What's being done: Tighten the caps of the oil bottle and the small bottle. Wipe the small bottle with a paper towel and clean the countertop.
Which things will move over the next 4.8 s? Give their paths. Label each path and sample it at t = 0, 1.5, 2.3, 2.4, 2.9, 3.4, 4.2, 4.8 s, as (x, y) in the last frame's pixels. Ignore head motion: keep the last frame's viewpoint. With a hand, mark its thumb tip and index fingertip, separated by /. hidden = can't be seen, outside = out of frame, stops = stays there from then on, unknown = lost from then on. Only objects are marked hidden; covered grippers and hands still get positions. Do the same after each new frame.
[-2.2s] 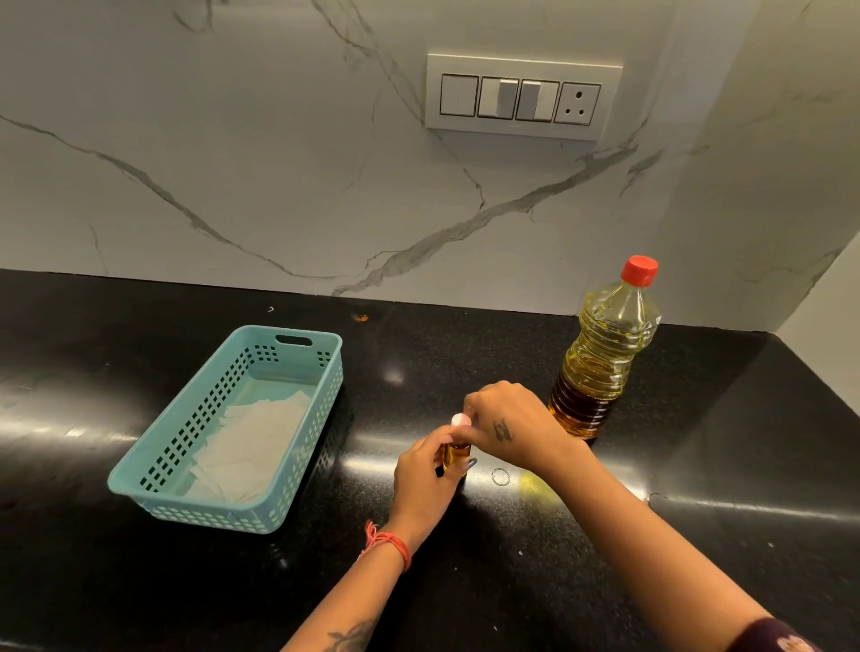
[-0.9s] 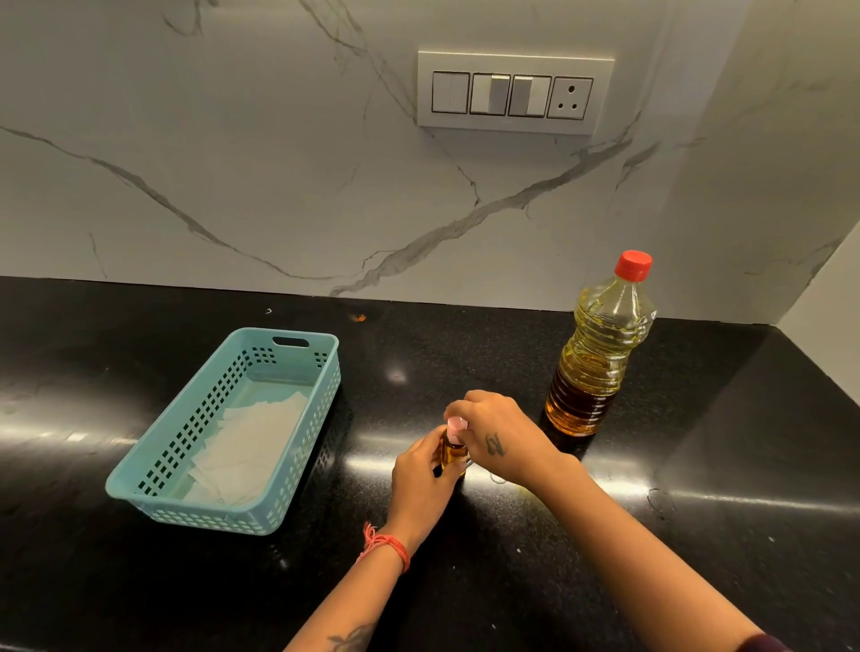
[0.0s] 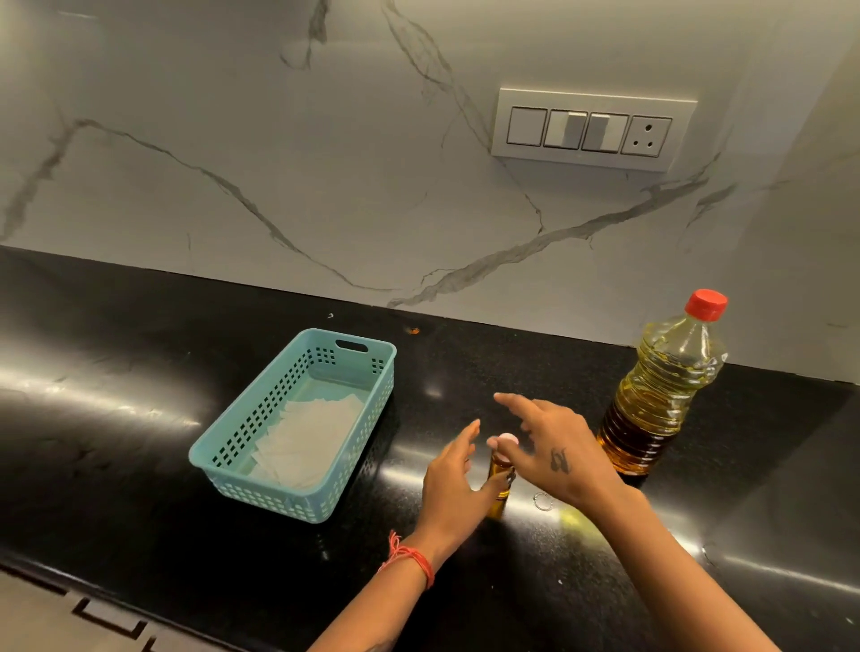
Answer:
white paper towel piece: hidden (310, 431) (310, 401) (322, 388) (419, 387) (514, 417) (529, 429) (535, 416)
left hand: (511, 473)/(481, 420) (294, 441)/(293, 433) (302, 372)/(305, 367) (315, 359)/(317, 354) (420, 371)/(425, 360) (517, 416)/(513, 406) (529, 432)/(533, 406) (505, 438)/(514, 410)
right hand: (489, 433)/(491, 383) (337, 439)/(335, 423) (332, 402)/(327, 374) (338, 396)/(331, 361) (431, 389)/(431, 378) (519, 407)/(511, 394) (530, 441)/(536, 414) (550, 424)/(540, 411)

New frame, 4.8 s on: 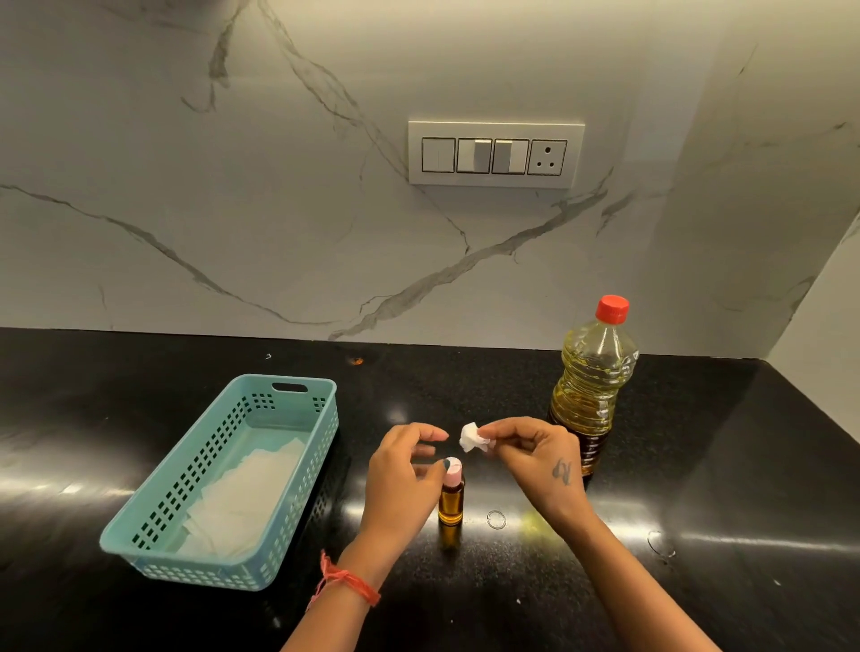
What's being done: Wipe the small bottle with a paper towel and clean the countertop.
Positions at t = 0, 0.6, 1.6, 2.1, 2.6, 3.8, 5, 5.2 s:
small oil bottle with pink cap: (451, 495) (450, 491) (450, 498) (451, 498) (451, 495) (448, 498) (441, 507) (440, 510)
white paper towel piece: (473, 437) (450, 456) (442, 470) (439, 474) (453, 460) (453, 471) (457, 501) (451, 495)
left hand: (447, 463)/(451, 435) (461, 475)/(454, 443) (450, 485)/(449, 450) (459, 479)/(454, 453) (463, 480)/(455, 453) (451, 479)/(455, 448) (443, 493)/(450, 474) (439, 492)/(448, 471)
right hand: (489, 442)/(477, 432) (461, 462)/(443, 447) (453, 501)/(435, 493) (450, 480)/(432, 467) (461, 456)/(448, 446) (457, 479)/(447, 461) (451, 497)/(444, 490) (452, 499)/(443, 487)

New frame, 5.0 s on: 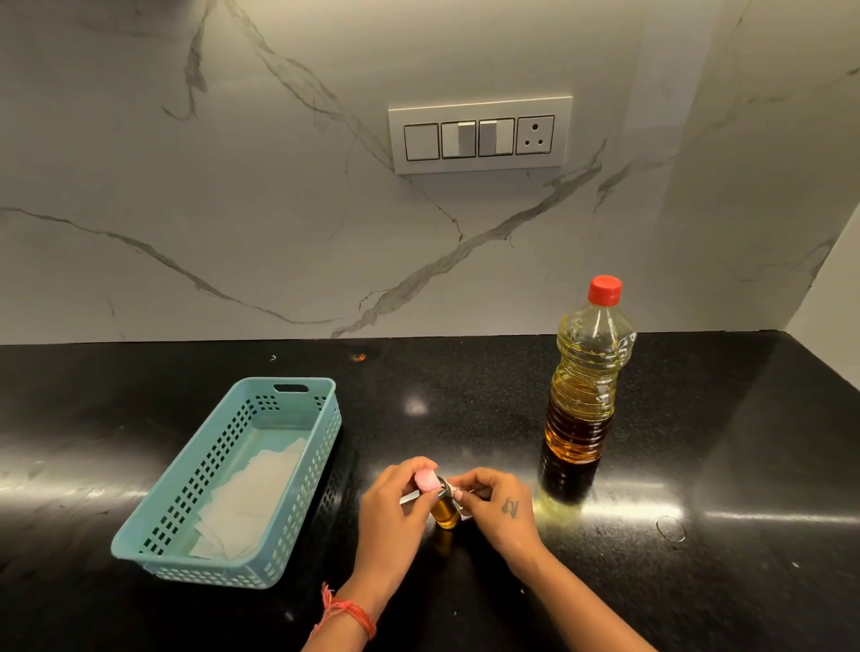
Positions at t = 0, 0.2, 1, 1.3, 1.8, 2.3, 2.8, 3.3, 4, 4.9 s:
white paper towel piece: (457, 495) (449, 489) (449, 484) (450, 483) (445, 476) (453, 485) (460, 492) (452, 490) stops

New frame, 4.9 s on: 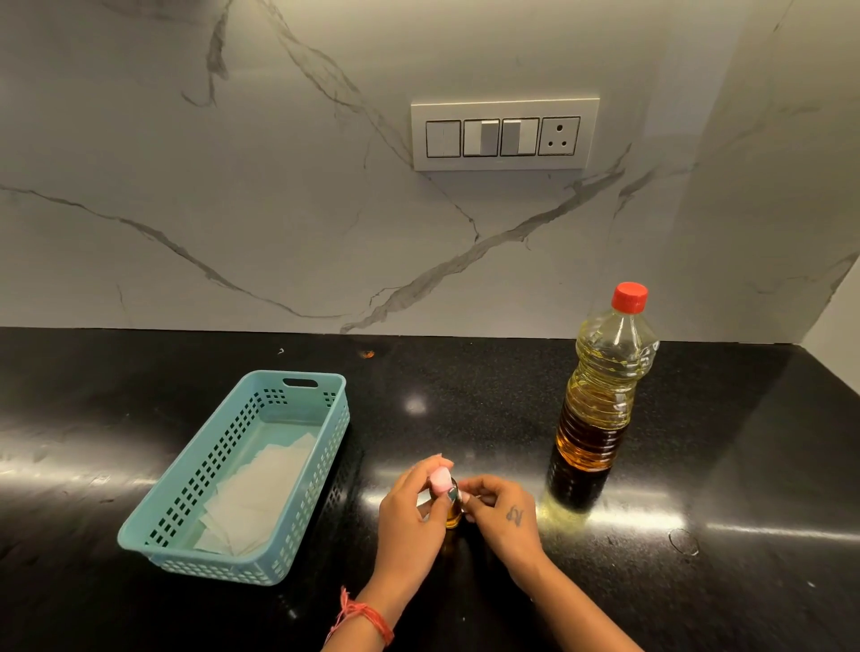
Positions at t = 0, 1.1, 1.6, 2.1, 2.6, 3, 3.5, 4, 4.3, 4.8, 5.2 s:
small oil bottle with pink cap: (449, 500) (455, 502) (455, 505) (453, 514) (449, 515) (446, 500) (450, 487) (456, 493) (467, 504) stops
white paper towel piece: (462, 496) (467, 487) (473, 506) (481, 518) (466, 507) (483, 502) (491, 500) (485, 521) (504, 524) (514, 532) (482, 550)
left hand: (448, 491)/(458, 465) (454, 487)/(457, 467) (447, 487)/(449, 454) (450, 497)/(448, 468) (445, 505)/(448, 478) (431, 489)/(428, 469) (428, 480)/(422, 460) (440, 482)/(438, 458) (459, 489)/(468, 467) (490, 502)/(472, 450) (468, 551)/(465, 523)
right hand: (459, 494)/(451, 487) (467, 491)/(462, 482) (468, 500)/(461, 494) (477, 522)/(468, 511) (468, 512)/(458, 500) (480, 510)/(474, 495) (488, 510)/(485, 493) (486, 531)/(478, 512) (512, 531)/(503, 518) (517, 534)/(512, 525) (483, 554)/(482, 543)

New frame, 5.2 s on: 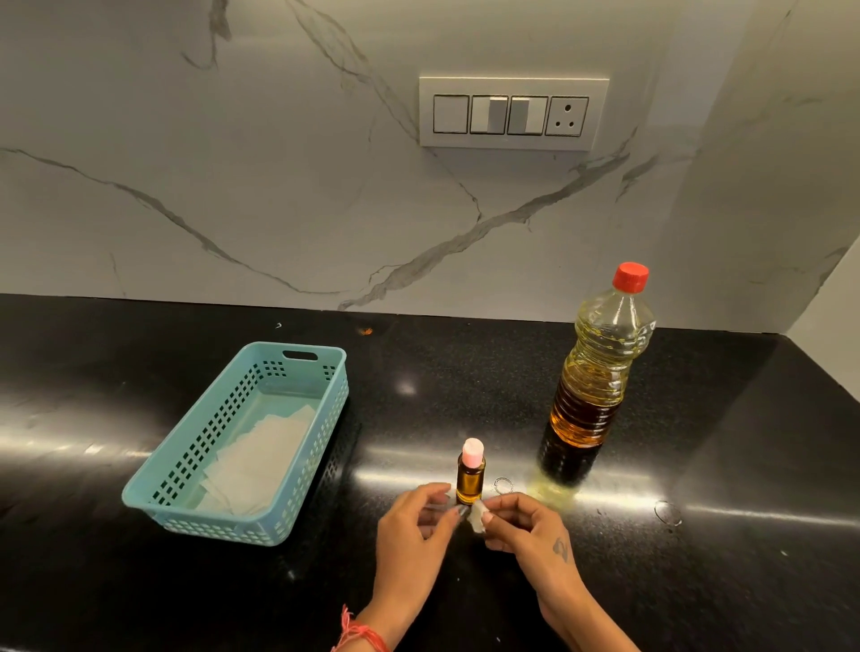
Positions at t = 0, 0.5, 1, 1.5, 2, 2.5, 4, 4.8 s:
small oil bottle with pink cap: (470, 473) (470, 473) (475, 463) (486, 413) stops
white paper towel piece: (477, 516) (440, 529) (439, 523) (440, 518) (439, 516) (486, 529) (491, 485) (509, 491)
left hand: (464, 516)/(462, 489) (447, 535)/(458, 515) (446, 527)/(453, 510) (448, 524)/(453, 507) (450, 522)/(453, 504) (496, 545)/(496, 513) (444, 514)/(451, 494) (446, 513)/(455, 494)
right hand: (478, 519)/(477, 510) (470, 515)/(485, 488) (459, 470)/(474, 452) (472, 423)/(486, 408) (478, 440)/(501, 403) (492, 533)/(494, 536) (506, 498)/(487, 481) (508, 491)/(501, 482)

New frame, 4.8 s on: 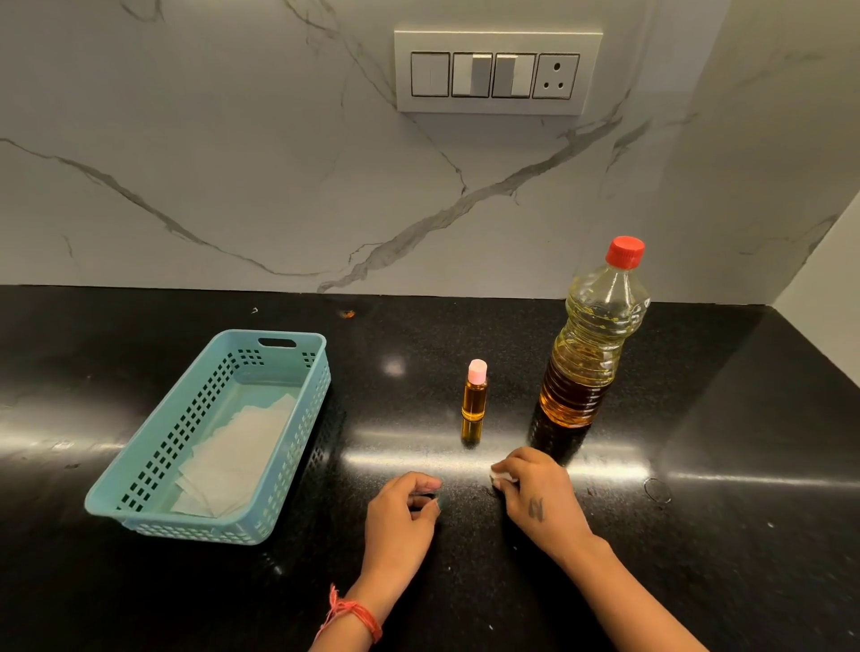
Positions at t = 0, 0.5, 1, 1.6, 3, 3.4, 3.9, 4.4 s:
white paper towel piece: (500, 476) (507, 463) (524, 481) (533, 487) (583, 479) (564, 478) (559, 466) (577, 480)
left hand: (436, 501)/(444, 483) (437, 500)/(446, 485) (436, 503)/(445, 489) (437, 505)/(448, 491) (466, 500)/(482, 488) (481, 489)/(492, 475) (477, 487)/(485, 472) (490, 485)/(500, 473)
right hand: (499, 476)/(491, 467) (508, 456)/(498, 452) (521, 470)/(510, 467) (534, 472)/(522, 470) (586, 476)/(577, 464) (572, 465)/(558, 459) (573, 460)/(556, 447) (590, 471)/(570, 462)

